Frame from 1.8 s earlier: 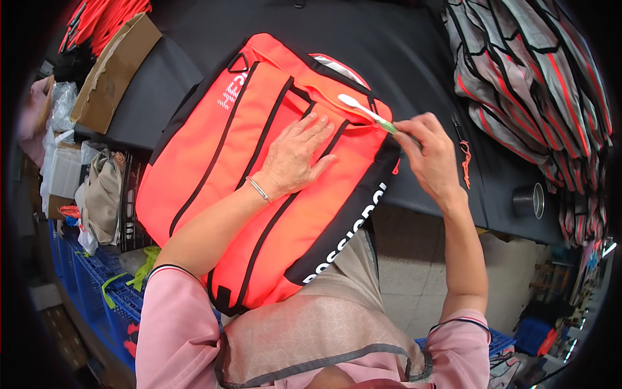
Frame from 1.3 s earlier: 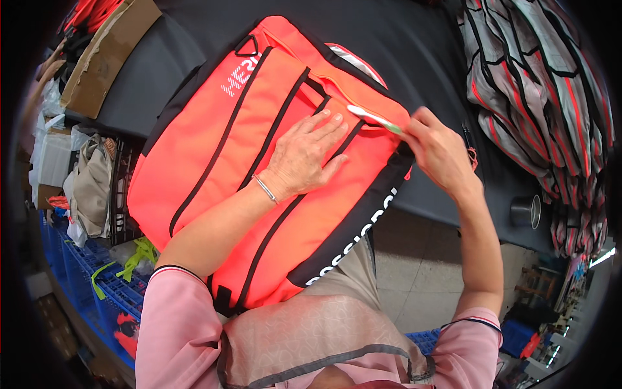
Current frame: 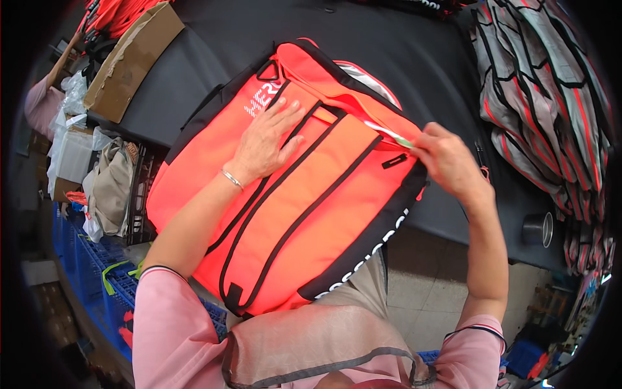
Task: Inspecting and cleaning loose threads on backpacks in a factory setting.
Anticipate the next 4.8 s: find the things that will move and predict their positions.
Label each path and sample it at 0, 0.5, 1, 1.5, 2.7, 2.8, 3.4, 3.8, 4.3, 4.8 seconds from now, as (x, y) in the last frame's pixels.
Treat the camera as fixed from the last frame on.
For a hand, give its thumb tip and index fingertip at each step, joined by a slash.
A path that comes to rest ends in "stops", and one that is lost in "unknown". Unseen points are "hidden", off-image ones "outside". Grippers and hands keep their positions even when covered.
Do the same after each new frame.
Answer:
neon orange Rossignol backpack: (290, 177) (285, 179) (285, 179) (286, 177) (296, 174) (295, 177) (282, 178) (289, 163) (256, 148) (291, 169)
green and white toothbrush: (397, 138) (325, 90) (333, 93) (369, 114) (397, 120) (382, 121) (439, 172) (503, 198) (511, 214) (511, 214)
left hand: (301, 135)/(305, 107) (307, 136)/(307, 112) (307, 136)/(308, 113) (304, 135)/(305, 112) (335, 191)/(336, 148) (325, 204)/(326, 159) (303, 196)/(307, 162) (286, 174)/(291, 145) (210, 108)/(194, 87) (180, 108)/(175, 107)
right hand: (418, 148)/(422, 146) (347, 104)/(351, 101) (355, 108)/(364, 106) (395, 124)/(399, 122) (424, 131)/(427, 129) (404, 135)/(411, 133) (456, 189)/(457, 185) (502, 206)/(501, 207) (399, 248)/(394, 250) (381, 222)/(373, 227)

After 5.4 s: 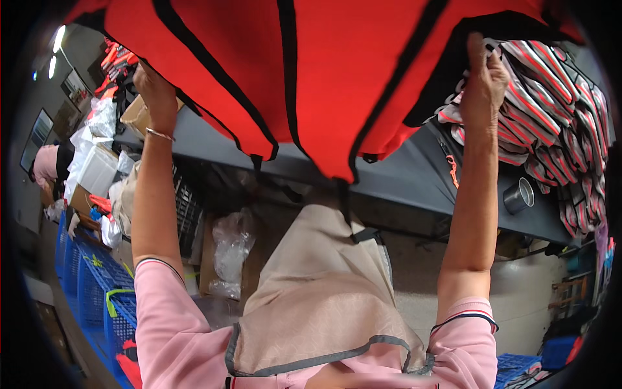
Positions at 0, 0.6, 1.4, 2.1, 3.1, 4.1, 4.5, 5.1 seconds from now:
neon orange Rossignol backpack: (316, 68) (296, 173) (301, 165) (227, 98) (243, 101) (238, 95) (232, 93) (229, 97)
inside-out backpack with pale pink lining: hidden hidden (495, 28) (495, 28) (495, 28) (495, 28) (495, 28) (520, 34)
left hand: (165, 51)/(167, 56) (218, 135)/(215, 133) (285, 230)/(307, 211) (182, 131)/(178, 135) (195, 137)/(199, 144) (250, 120)/(240, 109) (242, 126)/(235, 109) (329, 179)/(333, 175)
right hand: (468, 32)/(461, 56) (389, 162)/(398, 157) (378, 157)/(384, 150) (371, 160)/(371, 148) (391, 158)/(392, 157) (383, 160)/(384, 158) (515, 100)/(512, 101) (534, 33)/(542, 38)

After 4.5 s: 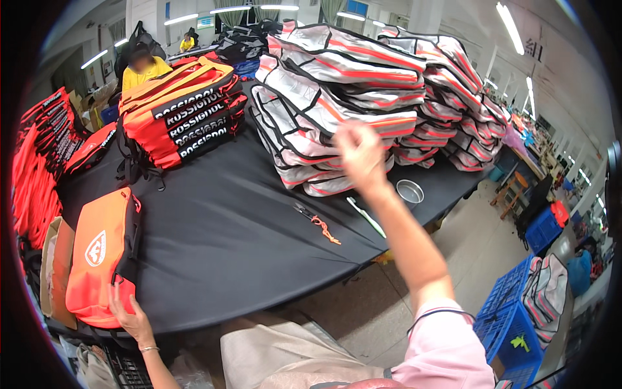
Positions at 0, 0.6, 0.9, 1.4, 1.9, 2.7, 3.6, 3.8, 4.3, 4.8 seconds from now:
inside-out backpack with pale pink lining: (350, 53) (335, 44) (347, 29) (390, 9) (271, 143) (231, 251) (223, 252) (221, 249) (209, 239) (164, 230)
black thread snips with orange cord: (305, 211) (305, 211) (305, 211) (305, 211) (305, 211) (305, 211) (323, 207) (303, 250) (249, 277) (193, 227)
left hand: (125, 297)/(111, 285) (218, 306)/(219, 301) (220, 305)/(220, 300) (218, 295)/(217, 287) (121, 197)/(173, 164) (148, 261)/(146, 262) (200, 317)/(164, 304) (197, 316)/(161, 301) (161, 305)/(146, 301) (194, 276)/(182, 266)
right hand: (341, 131)/(340, 131) (344, 33)/(355, 31) outside outside (268, 314)/(266, 312) (312, 267)/(302, 264) (323, 218)/(321, 211) (304, 270)/(292, 247) (246, 288)/(245, 282) (173, 255)/(181, 252)

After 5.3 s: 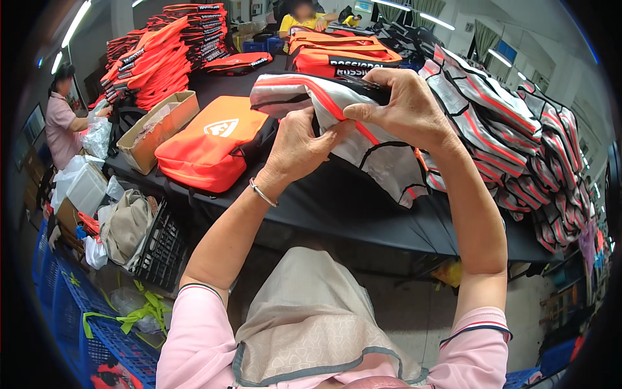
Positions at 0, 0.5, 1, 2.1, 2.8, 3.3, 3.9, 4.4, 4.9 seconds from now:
inside-out backpack with pale pink lining: (345, 126) (338, 153) (328, 190) (313, 203) (337, 227) (323, 234) (318, 232) stops
black thread snips with orange cord: (374, 89) (371, 105) (371, 164) (344, 148) (306, 280) (312, 226) (281, 238) stops
left hand: (349, 128)/(345, 119) (344, 157)/(341, 159) (318, 266)/(316, 262) (267, 213)/(258, 194) (280, 213)/(278, 213) (258, 248)/(269, 232) (264, 249)/(267, 243) stops
right hand: (351, 111)/(364, 95) (352, 106)/(371, 102) (358, 166)/(369, 166) (334, 151)/(334, 152) (299, 281)/(299, 270) (303, 230)/(307, 220) (283, 243)/(281, 232) (282, 241)/(280, 231) (283, 240)/(284, 228)

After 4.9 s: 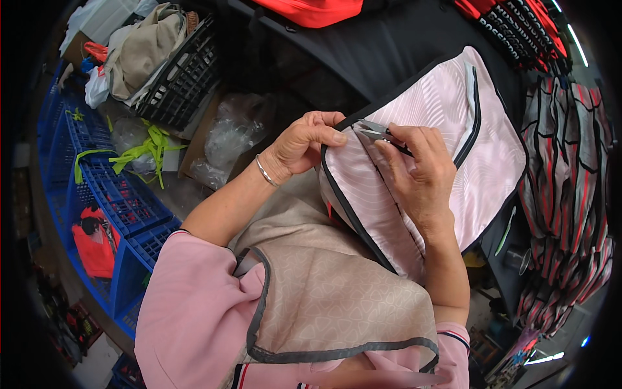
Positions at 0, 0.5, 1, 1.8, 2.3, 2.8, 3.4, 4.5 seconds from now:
black thread snips with orange cord: (384, 135) (383, 136) (390, 123) (414, 155) (396, 171) (400, 172) (396, 171) (411, 126)
left hand: (342, 138)/(350, 131) (342, 140)/(352, 131) (339, 127)/(350, 118) (349, 151)/(351, 148) (353, 152)/(361, 143) (353, 154)/(362, 144) (352, 155)/(361, 145) (358, 147)/(363, 150)
right hand: (383, 144)/(395, 132) (379, 146)/(391, 140) (383, 126)/(392, 122) (404, 155)/(413, 149) (391, 180)/(405, 170) (396, 180)/(409, 173) (394, 178)/(405, 171) (392, 124)/(410, 114)

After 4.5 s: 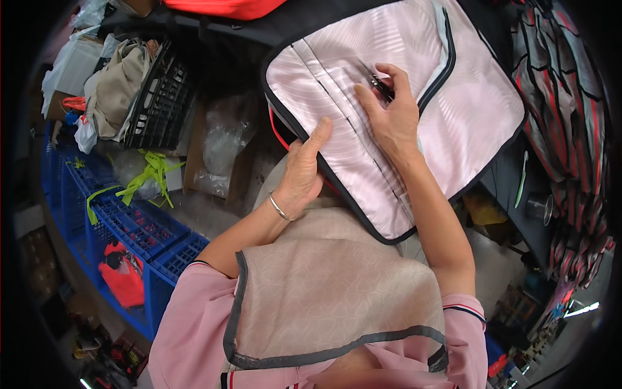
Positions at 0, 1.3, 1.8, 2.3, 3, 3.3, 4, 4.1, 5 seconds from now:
inside-out backpack with pale pink lining: (397, 107) (395, 111) (398, 117) (399, 121) (398, 120) (397, 121) (393, 113) stops
black thread snips with orange cord: (379, 85) (375, 129) (399, 112) (400, 166) (402, 165) (400, 164) (402, 140) (420, 153) (405, 177)
left hand: (325, 121)/(338, 122) (324, 120)/(345, 125) (361, 160)/(357, 143) (364, 154)/(363, 140) (363, 153)/(361, 141) (361, 154)/(357, 139) (369, 172)/(363, 156) (367, 170)/(364, 155) (372, 167)/(368, 150)
right hand: (357, 88)/(375, 73) (371, 136)/(384, 127) (396, 114)/(395, 112) (390, 175)/(408, 167) (398, 172)/(411, 166) (395, 171)/(408, 165) (396, 144)/(406, 141) (407, 158)/(420, 152) (399, 182)/(414, 177)

